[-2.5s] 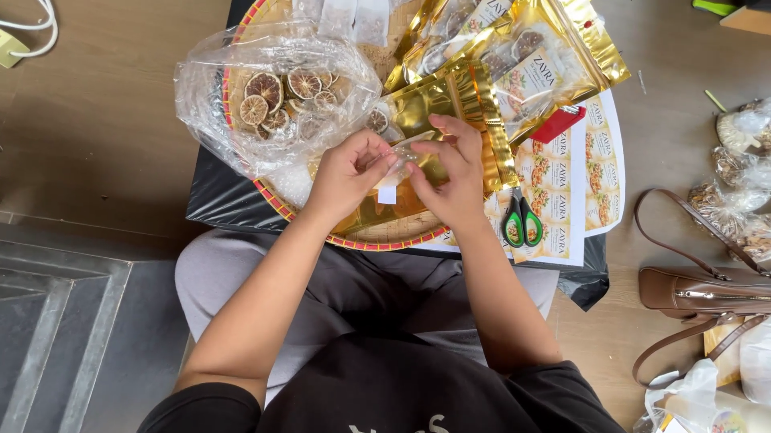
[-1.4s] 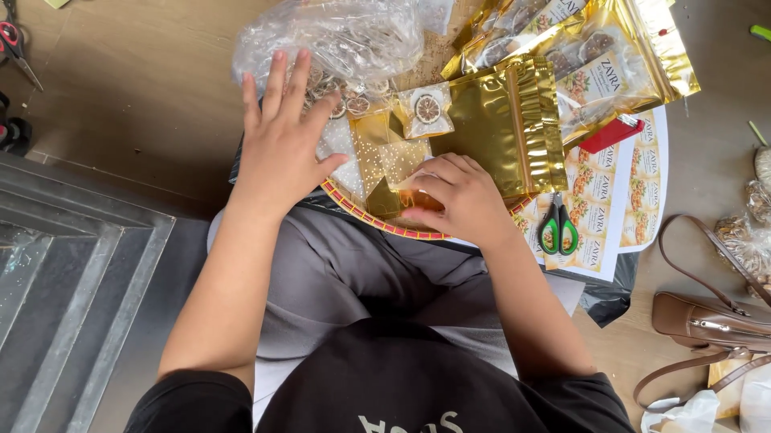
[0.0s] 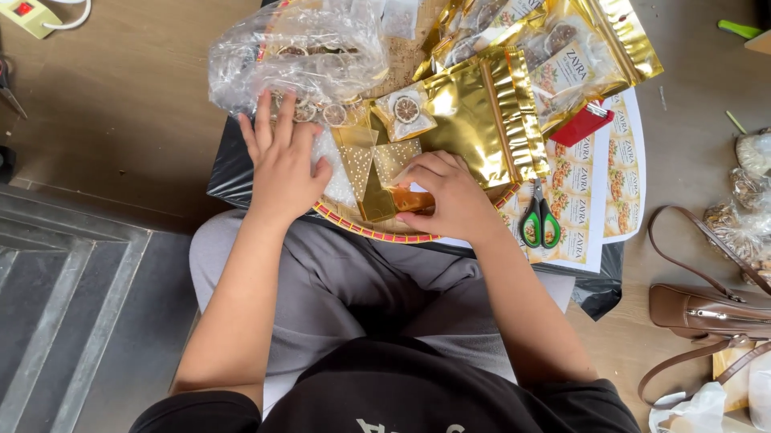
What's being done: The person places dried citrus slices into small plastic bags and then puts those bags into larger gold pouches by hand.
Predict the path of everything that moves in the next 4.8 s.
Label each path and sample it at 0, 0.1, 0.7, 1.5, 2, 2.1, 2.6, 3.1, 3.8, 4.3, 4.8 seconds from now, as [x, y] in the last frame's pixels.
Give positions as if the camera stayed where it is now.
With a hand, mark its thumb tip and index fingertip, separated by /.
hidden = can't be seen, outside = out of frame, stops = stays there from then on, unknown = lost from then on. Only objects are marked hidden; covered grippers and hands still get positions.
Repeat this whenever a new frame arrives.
small clear dotted plastic bag: [396, 161] [397, 161] [421, 149] [417, 160] [415, 166] [414, 166] [413, 166] [414, 158] [425, 152] [422, 147] [417, 141]
left hand: [320, 162]/[316, 137] [320, 159]/[314, 140] [300, 164]/[311, 146] [292, 167]/[306, 162] [290, 173]/[303, 169] [289, 176]/[301, 170] [291, 175]/[299, 171] [292, 176]/[301, 165] [295, 172]/[308, 157] [291, 176]/[303, 161] [290, 166]/[300, 159]
right hand: [397, 220]/[403, 187] [397, 220]/[403, 188] [444, 183]/[427, 175] [436, 194]/[423, 193] [438, 197]/[422, 193] [438, 200]/[421, 194] [434, 197]/[422, 196] [438, 189]/[424, 191] [446, 183]/[430, 182] [443, 179]/[430, 179] [448, 173]/[430, 170]

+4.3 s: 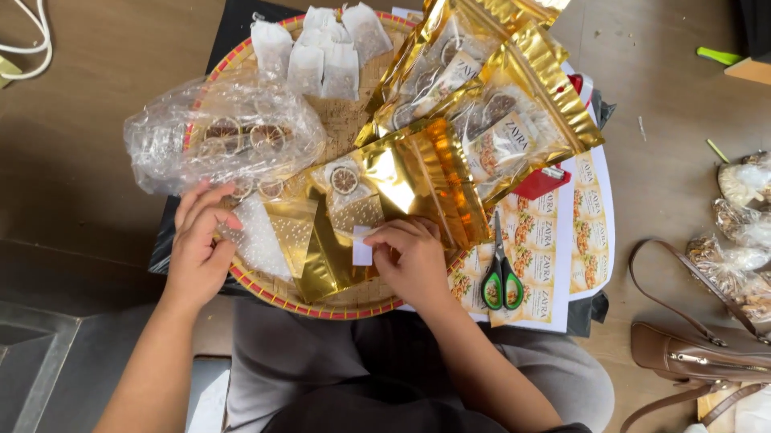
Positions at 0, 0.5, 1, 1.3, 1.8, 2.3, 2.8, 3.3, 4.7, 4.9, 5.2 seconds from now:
small clear dotted plastic bag: [358, 215] [350, 211] [342, 225] [354, 190] [357, 192] [342, 202] [351, 193] [349, 185] [326, 151] stops
white tea bag: [341, 72] [341, 72] [341, 72] [341, 72] [341, 72] [341, 72] [341, 72] [341, 72] [353, 59] [358, 58] [371, 66]
left hand: [228, 242]/[239, 229] [225, 235]/[232, 229] [324, 266]/[334, 205] [333, 192]/[325, 190] [348, 231]/[352, 168] [343, 230]/[356, 174] [344, 242]/[352, 170] [345, 211]/[351, 171] [328, 192]/[322, 133] stops
right hand: [381, 247]/[366, 248] [384, 242]/[363, 242] [373, 227]/[360, 234] [362, 195]/[363, 193] [363, 198]/[358, 198] [355, 219]/[344, 206] [366, 216]/[360, 211] [378, 210]/[371, 198] [358, 82]/[341, 33] [361, 73]/[349, 36] [368, 86]/[369, 15]

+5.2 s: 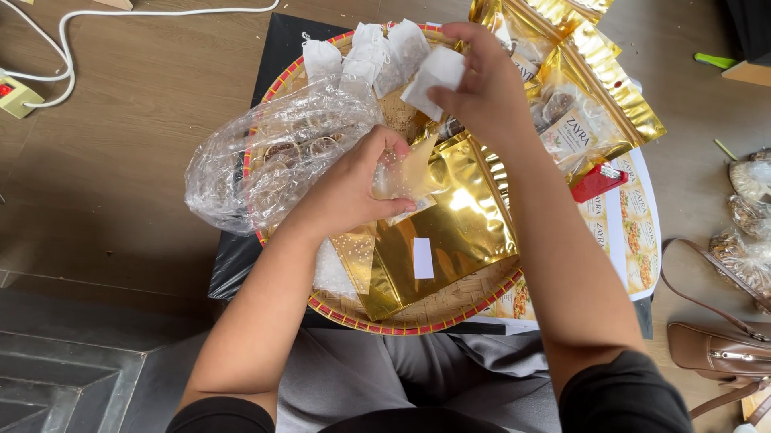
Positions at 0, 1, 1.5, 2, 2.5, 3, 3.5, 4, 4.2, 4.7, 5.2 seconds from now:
small clear dotted plastic bag: [406, 172] [406, 181] [409, 181] [412, 180] [415, 182] [424, 181] [420, 203] [421, 208] [417, 197] [429, 180] [428, 178]
white tea bag: [434, 82] [444, 174] [429, 179] [422, 183] [420, 189] [428, 195] [425, 205] [425, 212] [420, 203] [432, 186] [429, 191]
left hand: [404, 210]/[401, 157] [403, 215]/[407, 156] [407, 215]/[411, 154] [410, 213]/[411, 149] [419, 220]/[416, 154] [417, 203]/[419, 137] [421, 206]/[424, 186] [411, 197]/[426, 186] [403, 193]/[412, 161] [424, 201]/[417, 166] [409, 209]/[426, 171]
right hand: [437, 102]/[444, 35] [459, 169]/[465, 148] [456, 174]/[463, 158] [455, 178]/[453, 161] [436, 193]/[445, 168] [444, 188]/[447, 169] [448, 197]/[451, 155] [469, 184]/[452, 172] [469, 202]/[451, 177] [435, 199]/[453, 183] [443, 195]/[446, 181]

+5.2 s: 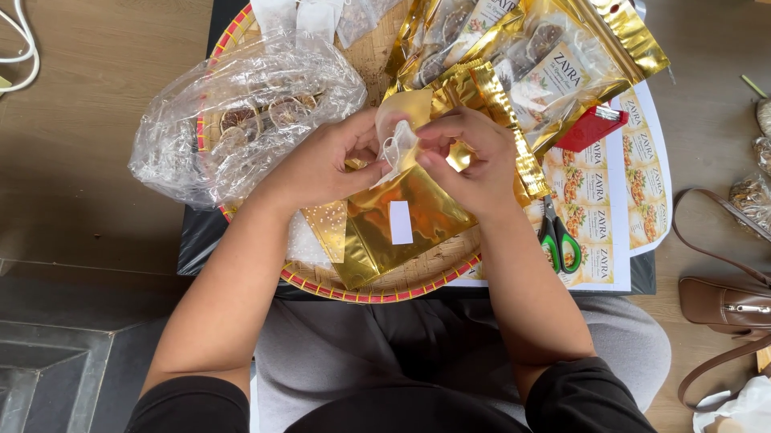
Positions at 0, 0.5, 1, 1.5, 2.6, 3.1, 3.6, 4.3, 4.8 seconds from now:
small clear dotted plastic bag: [399, 135] [397, 137] [396, 167] [395, 164] [405, 121] [395, 139] [395, 144] [437, 155] [435, 166]
large clear bag of dried citrus slices: [245, 121] [245, 121] [245, 121] [245, 121] [237, 128] [277, 139] [270, 123] [261, 137] [261, 137]
white tea bag: [398, 147] [394, 146] [396, 171] [394, 171] [404, 126] [398, 137] [399, 143] [439, 162] [435, 166]
dried citrus slice: [287, 113] [287, 113] [287, 113] [287, 113] [287, 113] [287, 113] [294, 115] [369, 107] [405, 110]
left hand: [382, 170]/[398, 128] [383, 171]/[395, 122] [377, 186]/[400, 161] [371, 188]/[400, 155] [336, 147]/[345, 118] [300, 214]/[331, 190] [297, 127]/[266, 102] [359, 128]/[352, 122] [431, 186]/[405, 123]
right hand: [414, 152]/[418, 136] [404, 156]/[403, 151] [408, 140]/[409, 138] [440, 156]/[414, 136] [422, 132]/[420, 132] [420, 130]/[420, 130] [422, 148]/[420, 138] [456, 148]/[461, 138] [445, 144]/[447, 151]

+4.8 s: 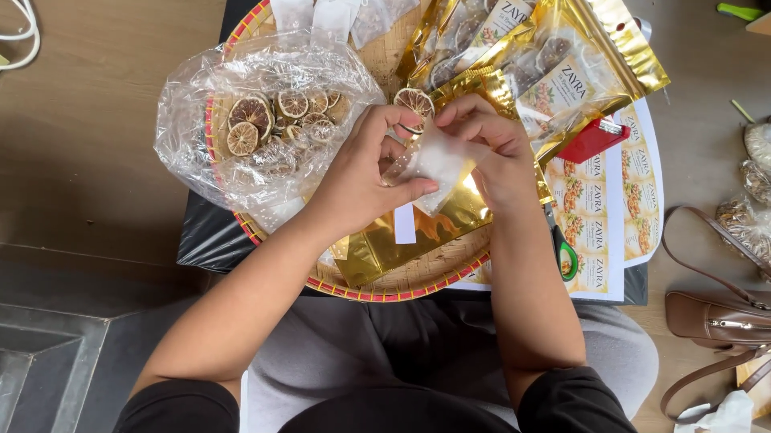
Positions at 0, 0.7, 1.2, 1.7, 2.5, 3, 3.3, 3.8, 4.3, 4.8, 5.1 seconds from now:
small clear dotted plastic bag: [438, 166] [414, 160] [419, 166] [420, 166] [425, 161] [423, 163] [426, 161] [429, 158] [427, 161] [421, 155] [424, 154]
white tea bag: [438, 166] [415, 167] [417, 175] [418, 177] [421, 174] [421, 174] [422, 172] [425, 169] [425, 168] [418, 161] [420, 161]
dried citrus slice: [413, 108] [448, 120] [433, 148] [433, 152] [427, 153] [429, 156] [428, 163] [422, 178] [426, 179] [418, 176] [420, 174]
left hand: [434, 185]/[412, 121] [423, 194]/[404, 101] [425, 186]/[412, 114] [429, 192]/[417, 123] [423, 197]/[422, 138] [421, 195]/[420, 136] [423, 189]/[422, 136] [414, 170]/[422, 123] [418, 168]/[415, 139] [405, 159]/[398, 138] [408, 162]/[400, 135]
right hand: [449, 145]/[452, 152] [465, 124]/[471, 100] [453, 130]/[448, 121] [457, 136]/[456, 121] [519, 102]/[442, 124] [452, 133]/[444, 135] [446, 136]/[444, 141] [455, 157]/[446, 163] [446, 156]/[444, 147] [437, 160]/[445, 155] [435, 160]/[446, 153]

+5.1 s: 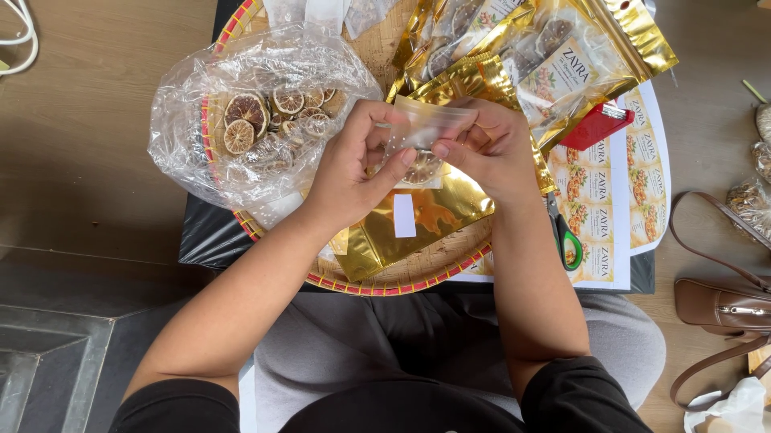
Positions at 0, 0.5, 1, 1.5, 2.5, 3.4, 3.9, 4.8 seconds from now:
small clear dotted plastic bag: [423, 144] [415, 150] [416, 148] [410, 150] [410, 195] [404, 185] [404, 162] [396, 152]
white tea bag: [419, 152] [414, 156] [412, 154] [406, 156] [411, 196] [407, 189] [402, 167] [395, 157]
dried citrus slice: [419, 165] [415, 171] [410, 166] [403, 169] [401, 203] [401, 197] [398, 175] [385, 169]
left hand: [407, 152]/[398, 125] [386, 134]/[386, 130] [389, 133]/[387, 129] [388, 133]/[384, 129] [411, 171]/[407, 148] [408, 157]/[413, 158] [386, 137]/[383, 125] [362, 124]/[367, 117]
right hand: [435, 150]/[446, 143] [441, 150]/[449, 140] [421, 162]/[428, 130] [423, 159]/[422, 142] [424, 170]/[423, 164] [433, 159]/[436, 159] [489, 116]/[490, 119] [416, 198]/[424, 184]

